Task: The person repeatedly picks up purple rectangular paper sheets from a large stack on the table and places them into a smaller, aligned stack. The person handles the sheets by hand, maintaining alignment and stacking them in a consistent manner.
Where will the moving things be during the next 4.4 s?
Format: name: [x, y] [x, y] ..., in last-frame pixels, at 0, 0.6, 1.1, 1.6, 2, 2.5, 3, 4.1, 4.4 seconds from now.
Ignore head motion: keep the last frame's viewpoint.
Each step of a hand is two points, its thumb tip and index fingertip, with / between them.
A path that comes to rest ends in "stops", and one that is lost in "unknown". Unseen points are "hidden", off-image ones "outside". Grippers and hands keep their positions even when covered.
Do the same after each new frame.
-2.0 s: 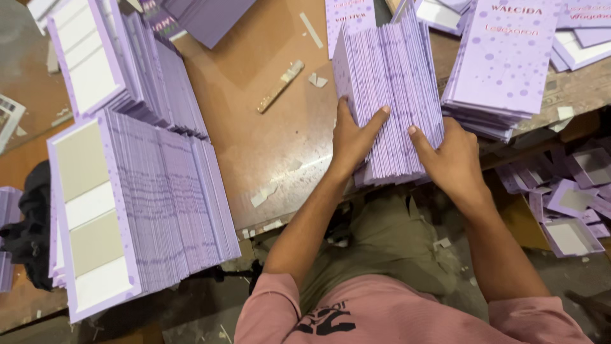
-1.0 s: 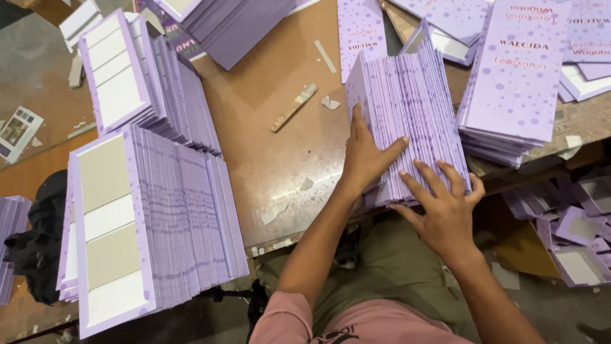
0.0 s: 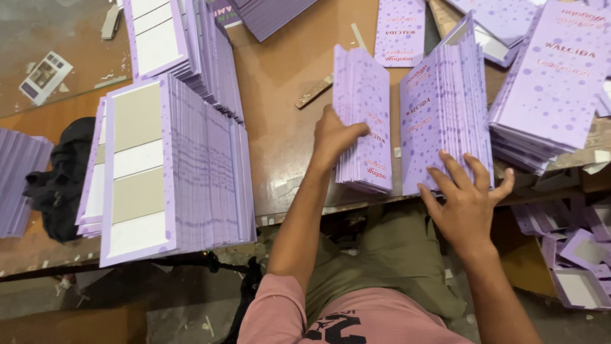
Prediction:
bundle of purple sheets: [363, 119] [336, 133] [329, 133] [338, 121] [324, 133] [350, 130] [359, 127] stops
purple printed sheet: hidden hidden hidden hidden hidden hidden hidden [312, 136] [292, 149]
left hand: [363, 128]/[342, 113] [316, 163]/[327, 132] [312, 167]/[327, 137] [324, 126]/[319, 114] [310, 119]/[319, 116] [335, 117]/[337, 107] [344, 124]/[335, 111] [339, 133]/[318, 116] [299, 145]/[282, 130]
right hand: [421, 187]/[431, 173] [387, 180]/[395, 151] [358, 150]/[353, 127] [333, 147]/[357, 117] [316, 162]/[331, 119] [343, 149]/[366, 107] [352, 141]/[363, 110] stops

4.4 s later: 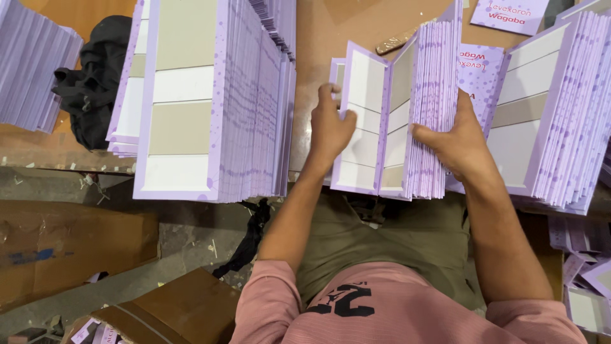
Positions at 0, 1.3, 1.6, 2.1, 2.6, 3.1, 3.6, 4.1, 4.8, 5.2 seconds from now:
bundle of purple sheets: [430, 107] [416, 106] [413, 103] [413, 107] [411, 109] [414, 105] stops
purple printed sheet: [363, 119] [335, 129] [335, 129] [335, 129] hidden hidden hidden hidden hidden hidden
purple printed sheet: hidden [394, 111] [386, 111] [373, 128] [343, 131] [357, 125] stops
purple printed sheet: hidden hidden hidden hidden hidden hidden hidden hidden [365, 115] [303, 34]
left hand: [350, 109]/[337, 86] [398, 105]/[381, 78] [393, 101]/[372, 73] [386, 64]/[364, 39] [344, 60]/[337, 30] [405, 75]/[392, 57] [402, 77]/[383, 44] [405, 73]/[382, 43] [360, 89]/[349, 69] [300, 45]/[288, 31]
right hand: [414, 127]/[442, 86] [399, 126]/[431, 80] [394, 123]/[436, 81] [391, 128]/[428, 85] [392, 126]/[433, 86] [394, 126]/[431, 83] [395, 125]/[434, 84] [398, 122]/[436, 82] [402, 122]/[440, 84] [403, 120]/[440, 81]

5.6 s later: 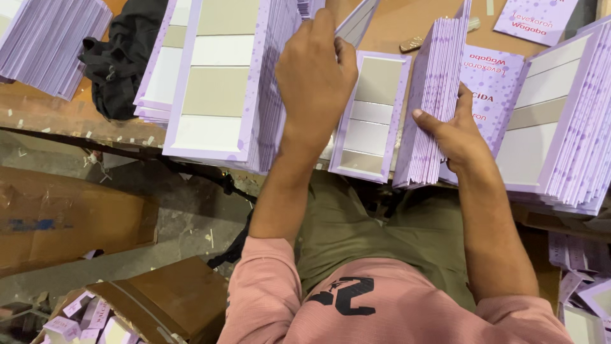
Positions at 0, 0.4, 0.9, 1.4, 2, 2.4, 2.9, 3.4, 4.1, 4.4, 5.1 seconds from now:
purple printed sheet: [355, 24] [337, 34] [365, 107] [361, 108] [361, 108] [361, 108] [361, 108] [361, 108] [361, 108] [361, 108] hidden
purple printed sheet: hidden hidden hidden hidden [410, 105] [413, 105] [410, 108] [396, 104] [373, 82] [328, 83] [355, 118]
left hand: [336, 41]/[327, 37] [325, 79]/[326, 86] [369, 152]/[380, 184] [418, 138]/[405, 138] [407, 133]/[402, 131] [411, 132]/[406, 134] [411, 150]/[400, 136] [385, 153]/[379, 141] [321, 120]/[320, 116] [356, 33]/[284, 19] [434, 13]/outside
right hand: [418, 114]/[456, 83] [419, 114]/[455, 83] [417, 112]/[456, 84] [425, 107]/[453, 86] [419, 110]/[454, 89] [423, 114]/[453, 85] [414, 116]/[457, 82] [416, 96]/[454, 70] [417, 97]/[458, 67] [420, 95]/[460, 63] [421, 90]/[462, 60]

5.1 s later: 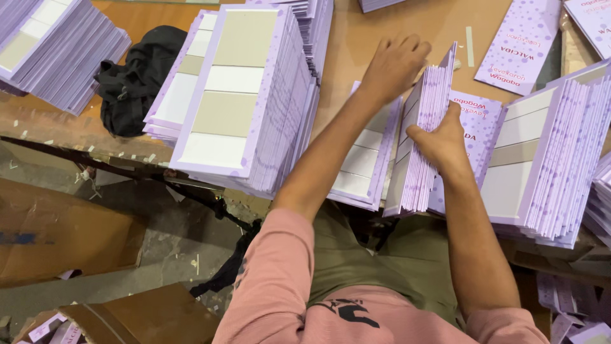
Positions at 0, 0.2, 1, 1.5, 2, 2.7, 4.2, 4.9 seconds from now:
bundle of purple sheets: [421, 139] [421, 141] [427, 141] [436, 143] [419, 142] stops
purple printed sheet: hidden hidden [385, 143] [385, 116] [359, 142] stops
left hand: [424, 63]/[424, 52] [419, 105]/[410, 84] [387, 101]/[380, 89] [356, 139]/[347, 150] [329, 178]/[335, 169] [400, 178]/[390, 158] [394, 181]/[391, 160] [394, 182]/[391, 157]
right hand: [413, 128]/[448, 103] [414, 119]/[446, 105] [422, 116]/[442, 105] [431, 121]/[449, 107] [412, 134]/[444, 99] [410, 129]/[442, 107] [409, 128]/[442, 112] [412, 107]/[447, 96]

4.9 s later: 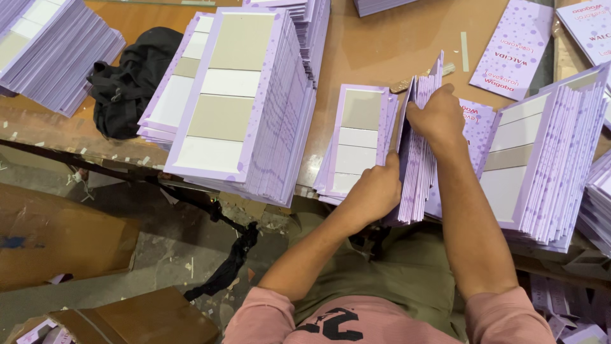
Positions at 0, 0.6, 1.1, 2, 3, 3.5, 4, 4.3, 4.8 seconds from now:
bundle of purple sheets: [419, 145] [423, 144] [417, 149] [427, 159] [414, 147] [417, 145] stops
purple printed sheet: [402, 134] [400, 132] [365, 96] [330, 108] [356, 131] stops
purple printed sheet: hidden hidden hidden hidden hidden hidden [394, 150] [377, 155] [303, 104]
left hand: [393, 180]/[390, 155] [395, 182]/[387, 157] [344, 145]/[338, 121] [389, 154]/[377, 137] [400, 102]/[410, 91] [411, 133]/[397, 113] [404, 127]/[388, 109] [373, 157]/[364, 130] [331, 123]/[333, 123]
right hand: [411, 106]/[445, 96] [416, 103]/[451, 93] [416, 103]/[449, 94] [418, 111]/[449, 96] [409, 104]/[437, 84] [416, 98]/[439, 80] [418, 103]/[441, 82] [418, 104]/[443, 83] [421, 100]/[447, 80]

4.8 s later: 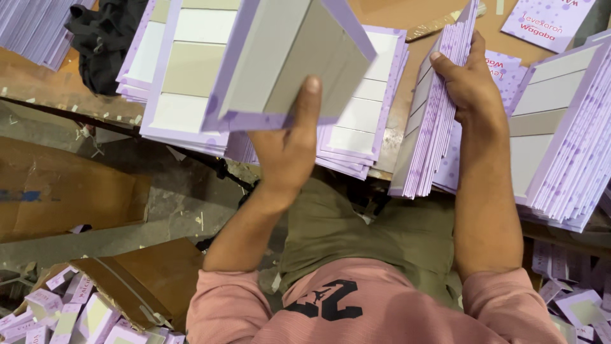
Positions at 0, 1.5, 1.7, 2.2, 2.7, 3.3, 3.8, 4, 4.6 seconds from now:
bundle of purple sheets: [432, 110] [432, 106] [433, 108] [436, 106] [442, 108] [454, 100] [439, 110] [440, 107] [438, 117]
purple printed sheet: [286, 62] [354, 90] [360, 95] [355, 90] [355, 90] [355, 90] [355, 90] [355, 90] hidden
purple printed sheet: hidden hidden hidden hidden [395, 118] [395, 160] [380, 228] [388, 236] [361, 79]
left hand: [310, 87]/[315, 87] [368, 148]/[369, 145] [368, 149]/[370, 148] [413, 153]/[396, 143] [376, 150]/[368, 129] [400, 224]/[403, 213] [354, 210]/[352, 210] [360, 213]/[362, 199] outside

